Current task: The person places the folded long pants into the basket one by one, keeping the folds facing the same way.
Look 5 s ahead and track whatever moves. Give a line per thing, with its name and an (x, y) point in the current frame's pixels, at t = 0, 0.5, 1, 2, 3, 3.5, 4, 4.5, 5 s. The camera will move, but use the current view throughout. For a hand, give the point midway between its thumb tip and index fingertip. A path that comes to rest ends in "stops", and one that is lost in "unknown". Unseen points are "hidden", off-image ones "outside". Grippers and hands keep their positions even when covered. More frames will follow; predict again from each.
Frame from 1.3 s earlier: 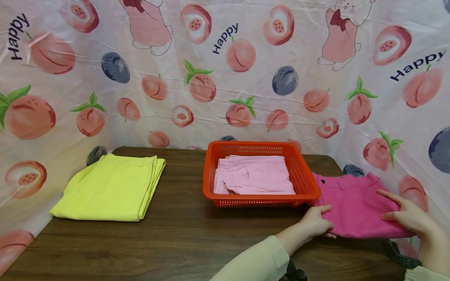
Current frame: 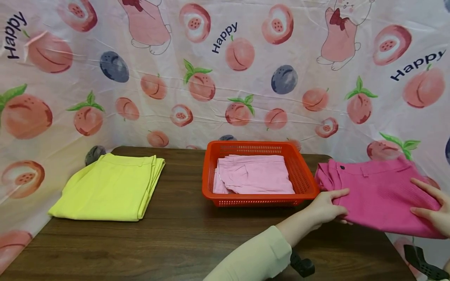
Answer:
hot pink folded pants: (380, 195) (370, 186) (354, 176) (320, 163) (288, 157) (276, 159) (271, 166) (267, 168) (267, 169)
left hand: (340, 200) (332, 187) (317, 179) (289, 163) (257, 160) (244, 156) (234, 151) (230, 151) (237, 160)

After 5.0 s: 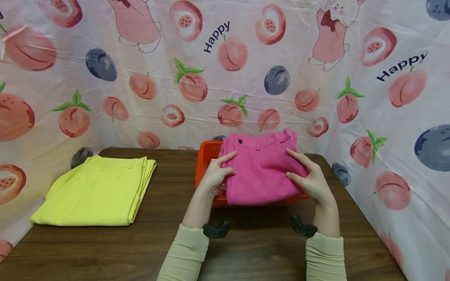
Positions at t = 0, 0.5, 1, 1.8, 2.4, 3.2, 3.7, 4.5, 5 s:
hot pink folded pants: (260, 169) (263, 163) (258, 157) (246, 158) (257, 156) (260, 163) (261, 165) (258, 164) (257, 165)
left hand: (230, 160) (226, 152) (219, 147) (215, 147) (203, 145) (196, 149) (206, 149) (213, 143) (218, 146)
right hand: (279, 161) (294, 152) (298, 147) (267, 152) (279, 153) (288, 152) (290, 143) (281, 139) (277, 140)

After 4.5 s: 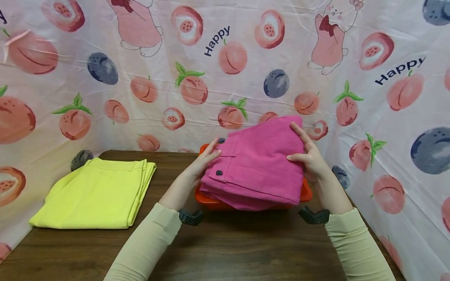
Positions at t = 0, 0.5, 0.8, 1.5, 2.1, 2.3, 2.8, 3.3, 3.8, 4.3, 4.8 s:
hot pink folded pants: (257, 164) (256, 166) (255, 167) (257, 161) (253, 155) (254, 155) (255, 157) (251, 163) (250, 168) (251, 170) (249, 172)
left hand: (213, 144) (218, 146) (219, 148) (229, 136) (222, 129) (221, 132) (220, 144) (218, 151) (217, 158) (218, 161) (217, 166)
right hand: (279, 139) (276, 140) (274, 142) (273, 149) (269, 150) (271, 150) (274, 147) (269, 153) (267, 160) (267, 165) (264, 169)

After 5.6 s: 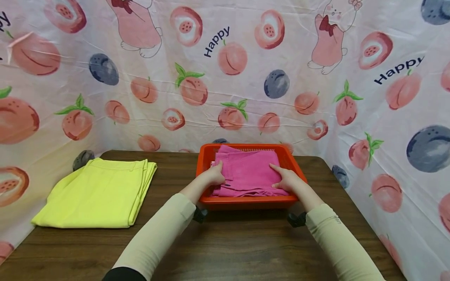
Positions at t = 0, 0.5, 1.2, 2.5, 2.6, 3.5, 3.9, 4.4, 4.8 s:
left hand: (216, 170) (216, 170) (222, 171) (222, 183) (223, 183) (225, 180) stops
right hand: (262, 174) (262, 176) (261, 172) (256, 186) (256, 186) (257, 183) (256, 181) (256, 179) (255, 175)

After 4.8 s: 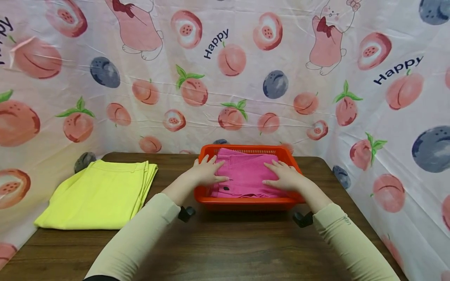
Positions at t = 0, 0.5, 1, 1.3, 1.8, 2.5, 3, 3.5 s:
right hand: (255, 172) (250, 168) (241, 166) (235, 167) unknown

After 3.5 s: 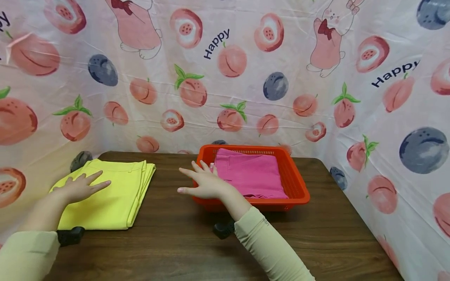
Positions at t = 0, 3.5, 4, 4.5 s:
yellow folded pants: (98, 196) (112, 202) (119, 204) (120, 206)
right hand: (171, 179) (146, 195) (144, 199) (144, 202)

